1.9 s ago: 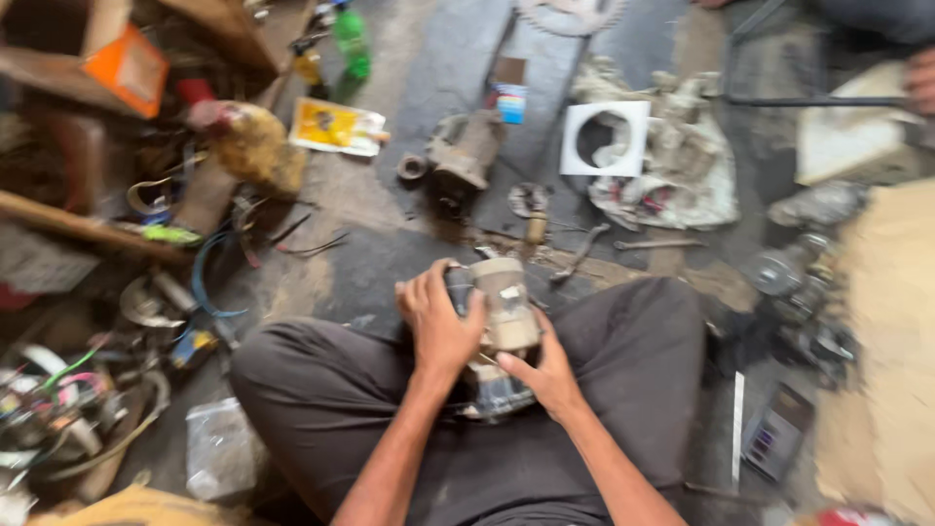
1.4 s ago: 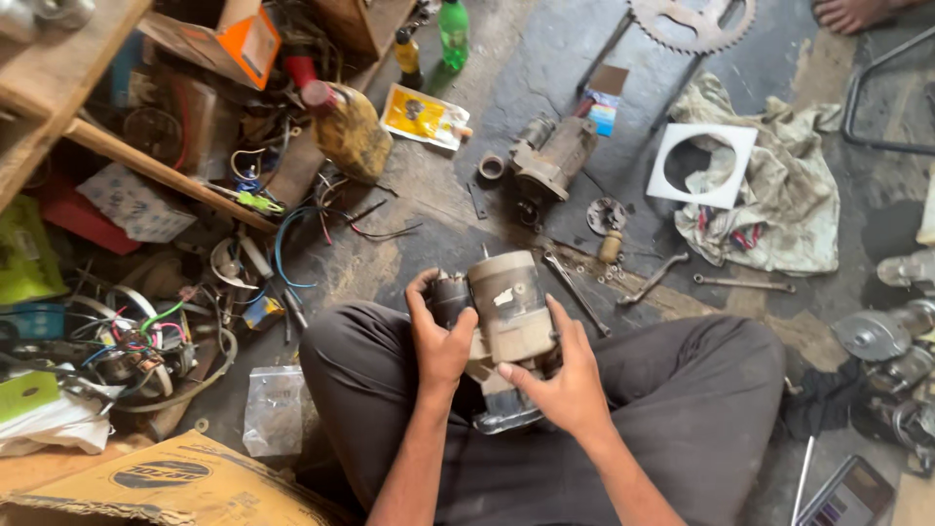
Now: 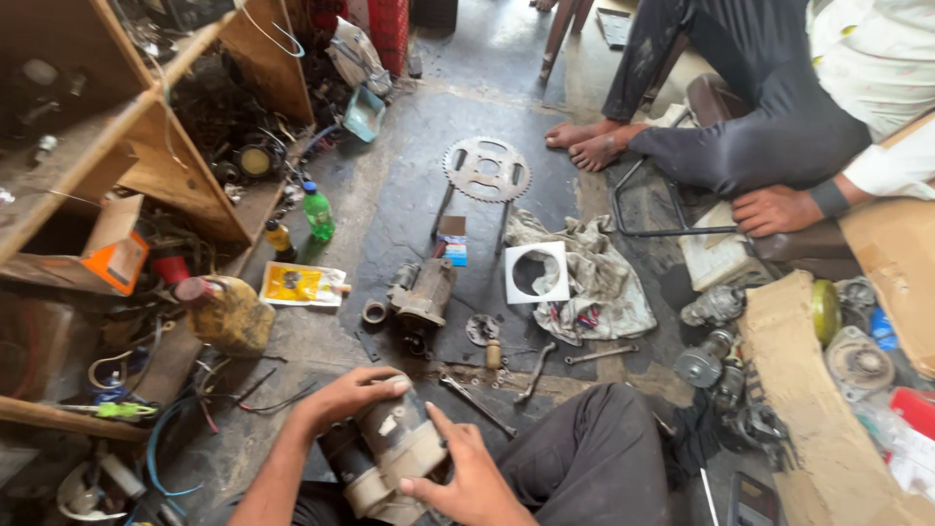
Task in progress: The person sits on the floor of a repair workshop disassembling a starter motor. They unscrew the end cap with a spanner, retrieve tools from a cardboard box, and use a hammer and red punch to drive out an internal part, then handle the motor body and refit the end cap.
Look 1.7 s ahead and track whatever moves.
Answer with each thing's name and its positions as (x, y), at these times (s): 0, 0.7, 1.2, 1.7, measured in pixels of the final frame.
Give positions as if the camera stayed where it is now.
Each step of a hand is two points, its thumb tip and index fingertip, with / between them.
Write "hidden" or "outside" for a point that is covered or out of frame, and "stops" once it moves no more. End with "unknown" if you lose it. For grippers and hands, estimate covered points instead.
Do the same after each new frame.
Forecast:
beige starter motor with black solenoid: (387, 453) (402, 470) (409, 476) (412, 465)
wooden-handled hammer: hidden hidden (676, 421) (536, 396)
left hand: (401, 389)/(407, 385) (399, 385)/(372, 384) (387, 389)/(365, 410) (365, 383)/(357, 396)
right hand: (407, 487)/(435, 406) (437, 504)/(434, 456) (661, 411)/(673, 401) (518, 406)/(517, 381)

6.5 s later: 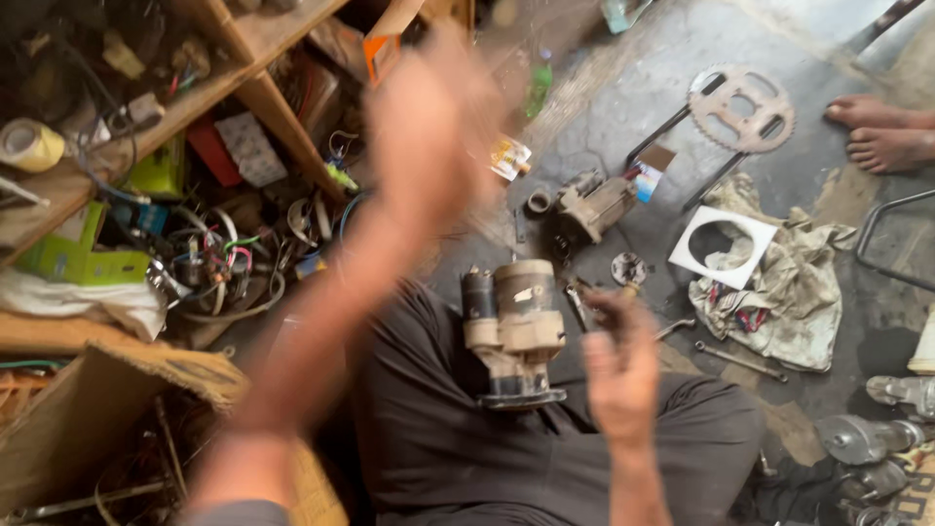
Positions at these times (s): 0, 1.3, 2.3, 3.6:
wooden-handled hammer: (614, 314) (585, 300) (575, 291) (646, 360)
left hand: (558, 144)/(521, 137) (529, 268)/(515, 271) (525, 262)/(509, 261) (525, 265)/(518, 257)
right hand: (593, 333)/(613, 293) (575, 308)/(580, 292) (579, 303)/(582, 290) (597, 344)/(609, 330)

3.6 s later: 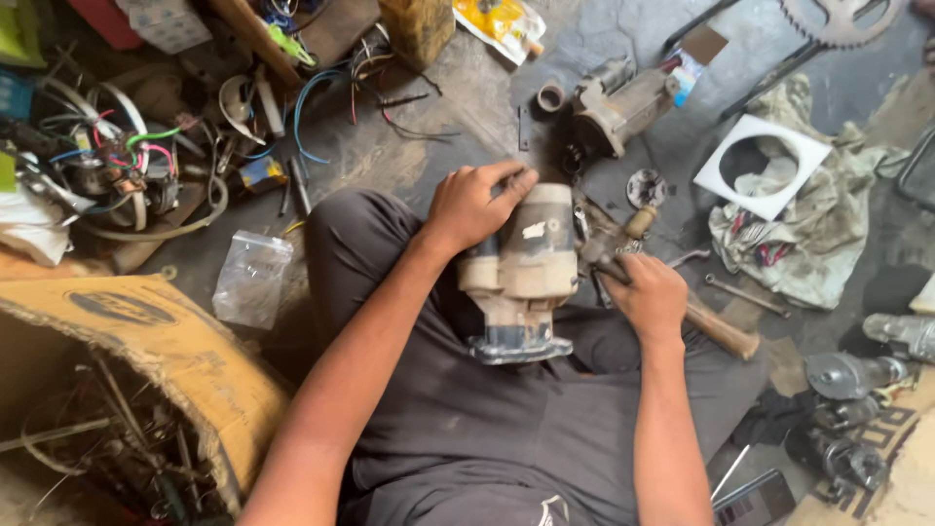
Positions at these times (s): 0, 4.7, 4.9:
beige starter motor with black solenoid: (522, 270) (533, 233) (534, 237)
bunch of pliers, spanners and wires: hidden (80, 455) (45, 477)
left hand: (535, 181)/(525, 169) (96, 434)/(103, 429) (67, 467)/(53, 463)
right hand: (603, 274)/(621, 260) (561, 251)/(580, 230) (565, 252)/(580, 231)

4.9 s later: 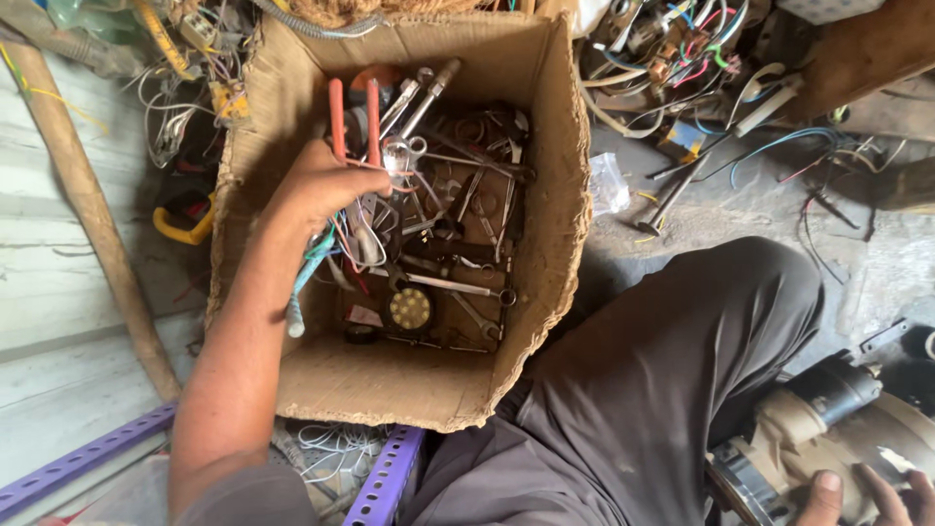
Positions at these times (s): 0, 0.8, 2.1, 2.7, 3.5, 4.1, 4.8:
beige starter motor with black solenoid: (825, 443) (816, 458) (816, 471) (818, 467) (832, 470) (864, 487) (862, 455)
left hand: (381, 185)/(375, 171) (633, 229)/(620, 163) (838, 480)/(924, 452) (855, 463)/(921, 404) (864, 474)/(913, 401) (900, 480)/outside outside
right hand: (830, 480)/(861, 482) (839, 517)/(871, 521) outside outside outside outside outside

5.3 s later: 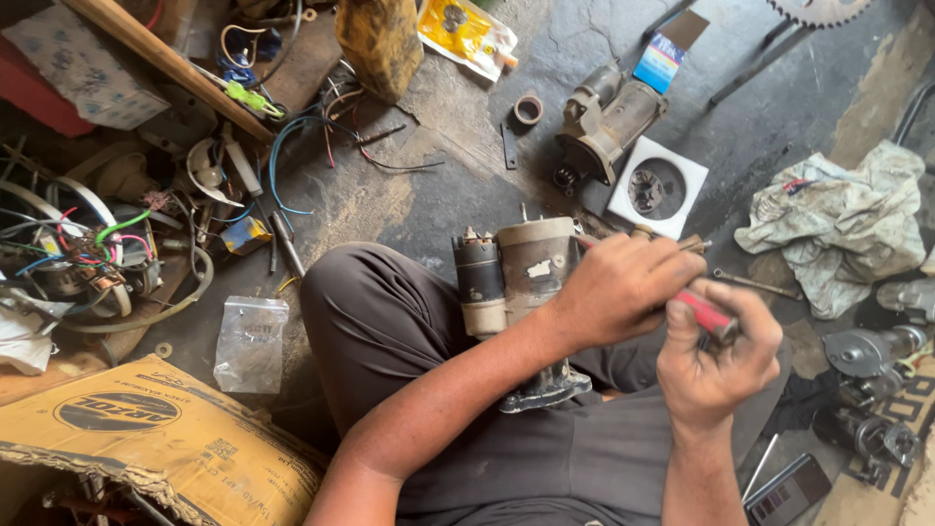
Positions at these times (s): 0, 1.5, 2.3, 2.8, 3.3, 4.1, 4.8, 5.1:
wooden-handled hammer: (687, 247) (809, 393) (765, 382) (770, 347) (820, 369) (753, 360) (779, 362) (781, 348)
red punch: (679, 297) (673, 280) (663, 268) (658, 267) (660, 263) (646, 266) stops
left hand: (681, 302)/(694, 266) (662, 271)/(676, 254) (662, 257)/(668, 246) (663, 255)/(655, 243) (653, 240)/(656, 235) (667, 260)/(643, 254) (678, 245)/(636, 238) (655, 241)/(644, 236)
right hand: (673, 300)/(731, 288) (810, 410)/(793, 379) (771, 382)/(745, 359) (774, 352)/(761, 328) (865, 382)/(809, 373) (776, 350)/(743, 345) (804, 365)/(770, 349) (796, 347)/(768, 336)

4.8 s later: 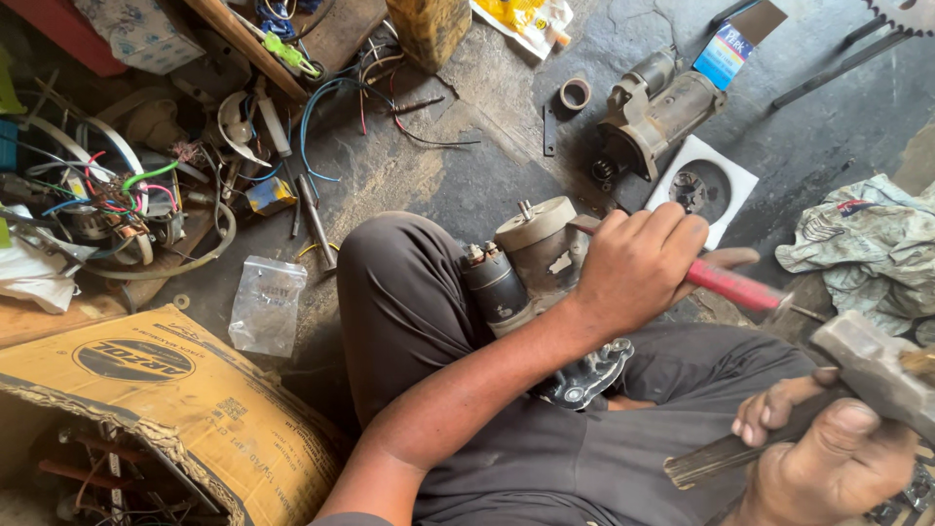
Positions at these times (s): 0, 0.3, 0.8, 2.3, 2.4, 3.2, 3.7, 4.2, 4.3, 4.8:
wooden-handled hammer: (825, 402) (831, 389) (821, 369) (869, 352) (864, 390) (828, 343) (863, 400) (709, 286) (721, 298) (740, 347)
red punch: (690, 270) (689, 273) (687, 265) (678, 256) (678, 254) (676, 245) (675, 253) (476, 265) (433, 223) (465, 226)
left hand: (728, 261)/(682, 248) (702, 254)/(691, 247) (722, 256)/(681, 253) (707, 233)/(673, 242) (709, 238)/(676, 245) (701, 253)/(675, 235) (704, 250)/(685, 238) (508, 266)/(486, 250) (472, 230)/(452, 235) (487, 239)/(461, 243)
right hand: (859, 412)/(813, 385) (855, 394)/(815, 371) (846, 392)/(809, 369) (918, 394)/(854, 376) (900, 400)/(835, 382) (883, 350)/(832, 345) outside/(873, 365) (688, 273)/(720, 255) (657, 304)/(690, 275) (545, 367)/(622, 320)

